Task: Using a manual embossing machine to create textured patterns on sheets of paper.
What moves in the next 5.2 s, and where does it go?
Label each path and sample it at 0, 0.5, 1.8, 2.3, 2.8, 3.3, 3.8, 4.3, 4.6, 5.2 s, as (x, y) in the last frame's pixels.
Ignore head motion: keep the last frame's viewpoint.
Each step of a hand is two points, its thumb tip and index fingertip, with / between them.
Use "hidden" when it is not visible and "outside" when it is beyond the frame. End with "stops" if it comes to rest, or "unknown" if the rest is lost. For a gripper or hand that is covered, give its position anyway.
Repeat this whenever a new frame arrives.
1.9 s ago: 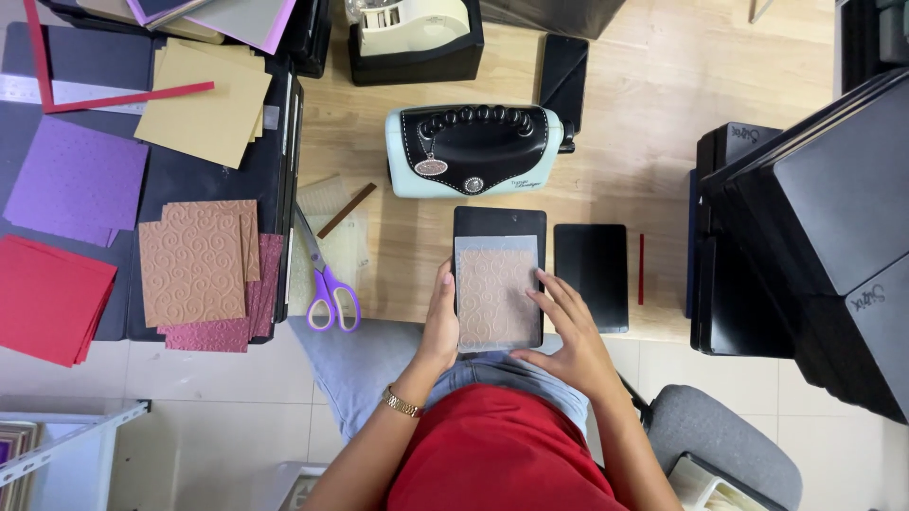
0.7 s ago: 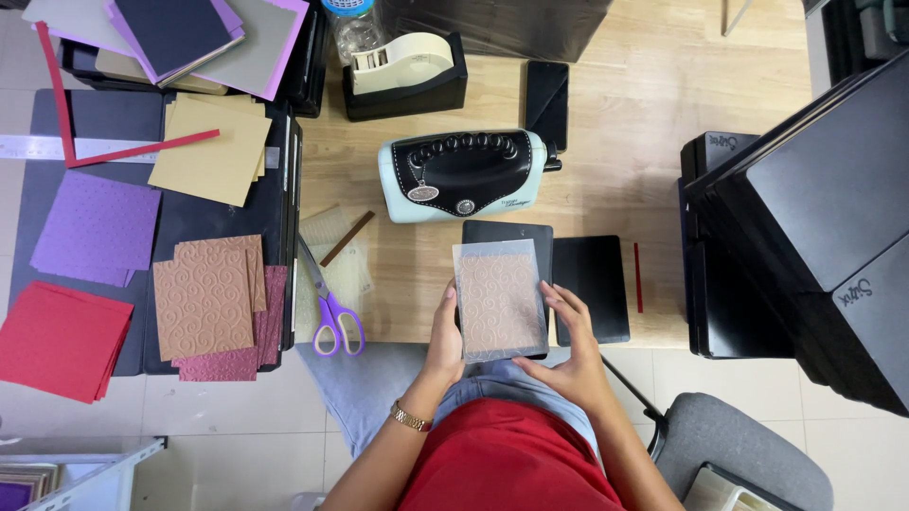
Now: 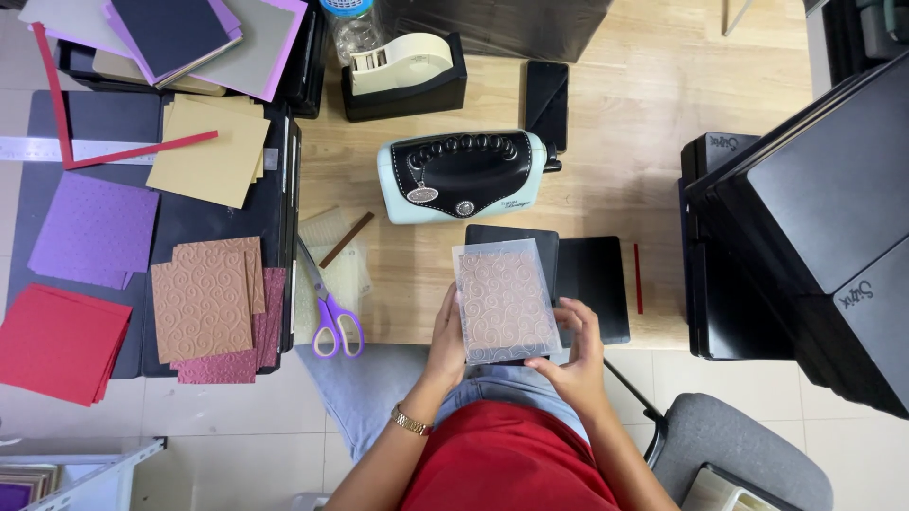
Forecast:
translucent embossing folder with tan paper: (506, 301) (505, 303) (517, 303) (517, 298) (515, 306) (513, 312) (513, 312) (519, 314) stops
left hand: (460, 292)/(470, 271) (456, 293)/(469, 274) (464, 296)/(472, 275) (467, 295)/(471, 272) (472, 298)/(473, 274) (466, 297)/(468, 273) (478, 299)/(471, 275) (485, 300)/(476, 275) stops
right hand: (520, 360)/(563, 302) (536, 359)/(546, 331) (552, 343)/(565, 319) (578, 350)/(574, 318) (548, 332)/(546, 322) (537, 338)/(537, 352) (537, 333)/(537, 344) (550, 326)/(555, 310) (541, 328)/(543, 304) (546, 332)/(545, 313)

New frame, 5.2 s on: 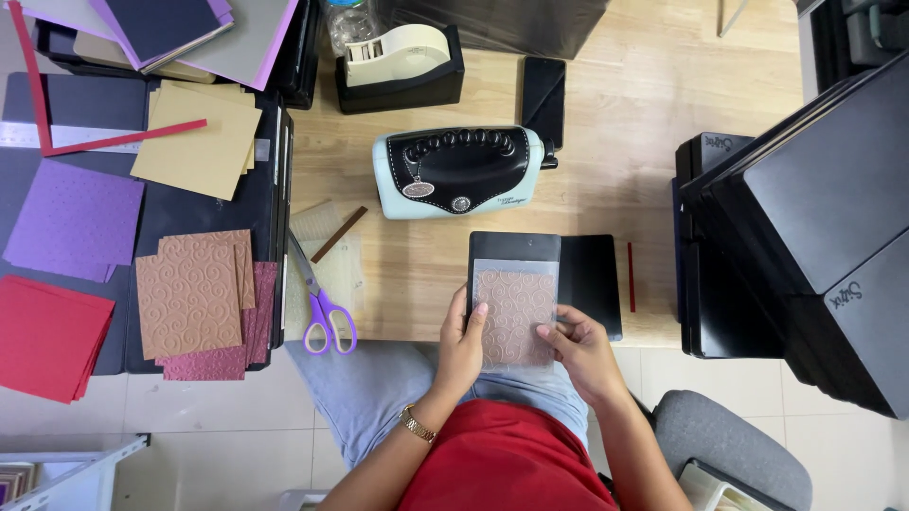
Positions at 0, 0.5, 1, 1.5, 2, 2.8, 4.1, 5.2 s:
translucent embossing folder with tan paper: (516, 315) (515, 317) (517, 317) (517, 317) (514, 317) (505, 297) (499, 296) (444, 303)
black cutting plate: (514, 298) (516, 300) (517, 300) (517, 300) (515, 300) (504, 284) (497, 286) (441, 294)
left hand: (480, 302)/(476, 276) (482, 303)/(477, 278) (482, 303)/(478, 278) (483, 302)/(478, 278) (483, 300)/(477, 275) (474, 282)/(467, 262) (475, 302)/(465, 279) (421, 314)/(392, 296)
right hand: (539, 331)/(538, 312) (539, 329)/(535, 309) (546, 331)/(548, 305) (542, 329)/(541, 302) (541, 328)/(540, 300) (528, 320)/(538, 290) (588, 306)/(642, 276) (585, 281)/(611, 272)

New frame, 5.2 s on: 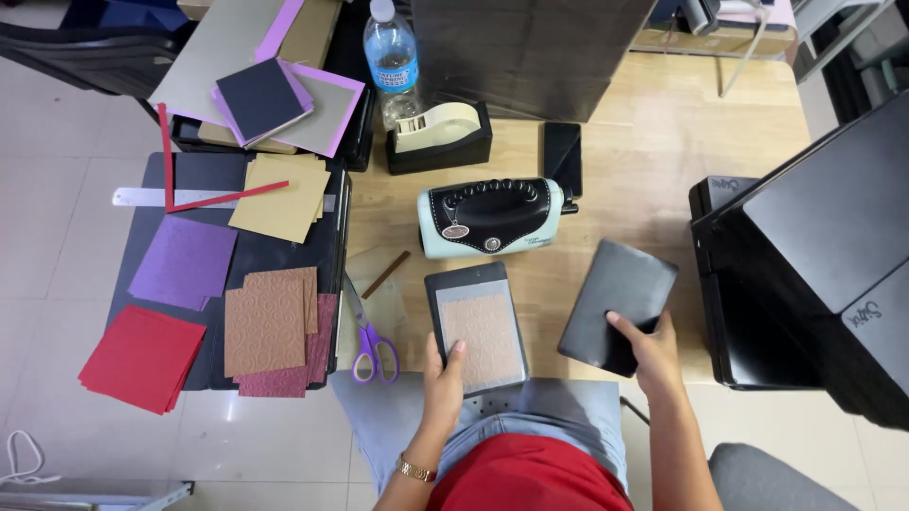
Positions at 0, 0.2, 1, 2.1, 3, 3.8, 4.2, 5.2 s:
translucent embossing folder with tan paper: (480, 336) (501, 325) hidden hidden hidden hidden hidden hidden
black cutting plate: (477, 328) (499, 316) hidden hidden hidden hidden hidden hidden
black cutting plate: (618, 307) (567, 334) (532, 315) (499, 308) (490, 298) (502, 339) (520, 330) (520, 330)
mint and black embossing machine: (490, 217) (490, 217) (490, 217) (490, 217) (491, 231) (511, 263) (506, 262) (508, 270)
left hand: (459, 345)/(433, 331) (477, 328)/(467, 308) (516, 334)/(489, 297) (500, 343)/(459, 304) (493, 314)/(460, 275) (499, 345)/(459, 293) (472, 302)/(432, 287) (551, 238)/(528, 251)
right hand: (611, 314)/(637, 307) (568, 333)/(578, 306) (532, 323)/(557, 297) (498, 302)/(519, 296) (509, 200)/(503, 193) (601, 255)/(606, 235) (609, 288)/(603, 306) (631, 206)/(618, 224)

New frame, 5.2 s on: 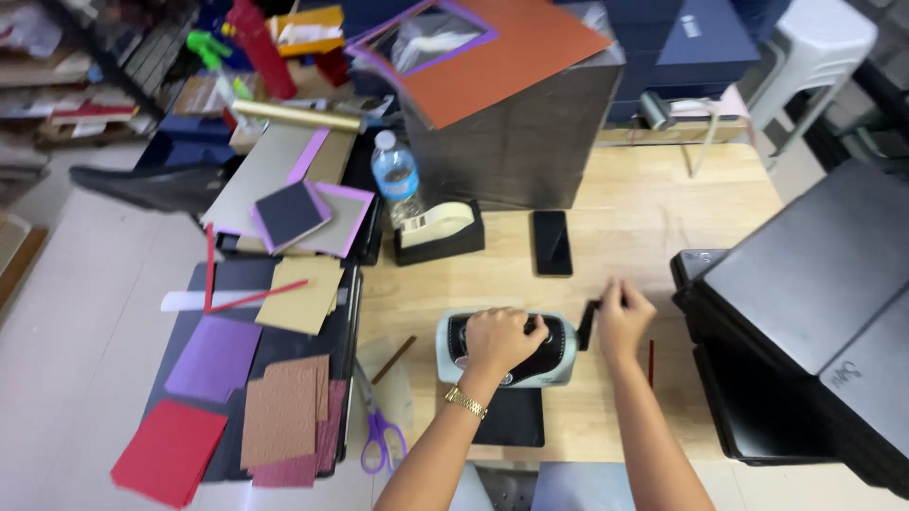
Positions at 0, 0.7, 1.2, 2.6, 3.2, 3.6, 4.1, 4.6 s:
right hand: (612, 284)/(603, 301) (607, 322)/(607, 324) (610, 391)/(610, 399) (616, 354)/(609, 349) (582, 328)/(579, 316) (598, 398)/(608, 389) (585, 292)/(583, 280) (604, 399)/(590, 380)

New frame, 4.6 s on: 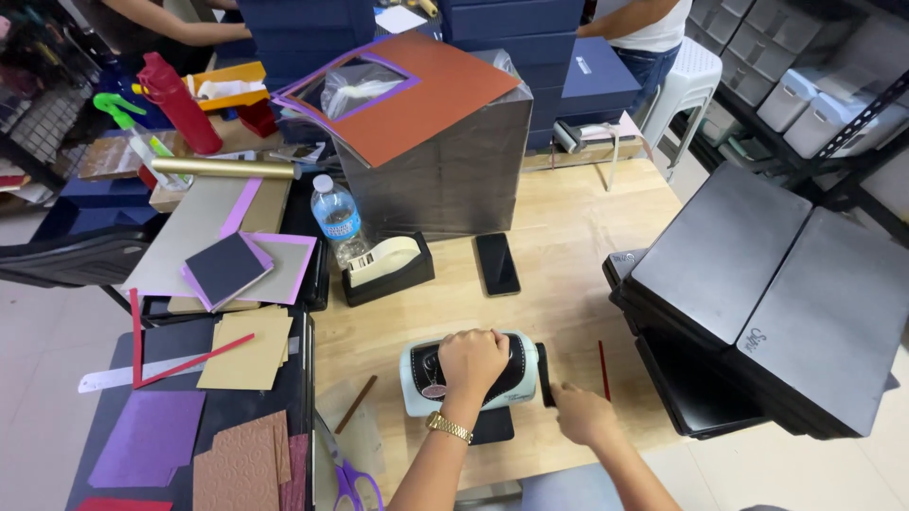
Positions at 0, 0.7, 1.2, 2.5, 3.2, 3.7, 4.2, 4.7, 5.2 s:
right hand: (569, 405)/(554, 390) (537, 362)/(535, 355) (569, 381)/(561, 375) (533, 300)/(517, 293) (525, 305)/(525, 291) (525, 309)/(525, 294) (525, 309)/(525, 294) (525, 308)/(525, 295) (512, 299)/(525, 295)

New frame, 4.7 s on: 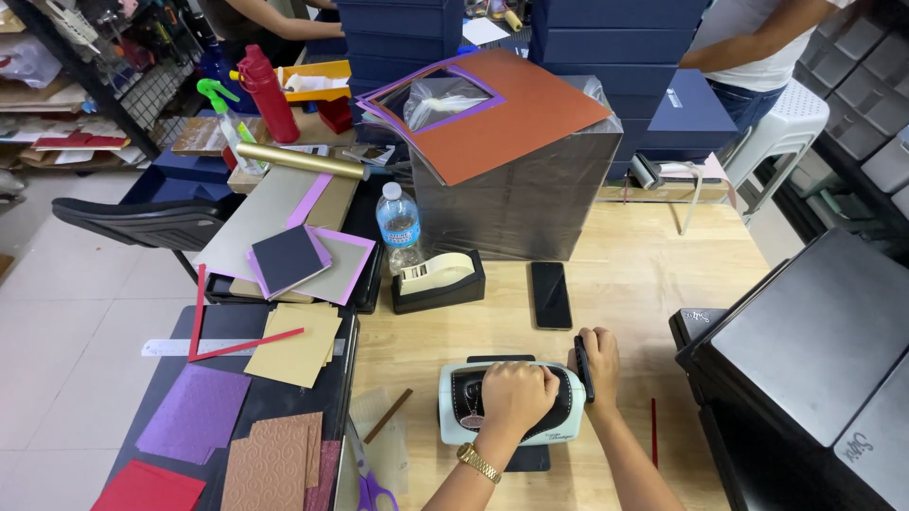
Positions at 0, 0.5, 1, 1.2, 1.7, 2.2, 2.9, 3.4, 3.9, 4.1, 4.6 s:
right hand: (578, 350)/(581, 336) (565, 338)/(580, 336) (568, 338)/(581, 335) (571, 337)/(580, 336) (572, 336)/(578, 336) (571, 336)/(577, 336) (565, 351)/(578, 357) (573, 389)/(572, 385) (593, 439)/(590, 441) (592, 439)/(588, 440) (584, 463)/(596, 475)

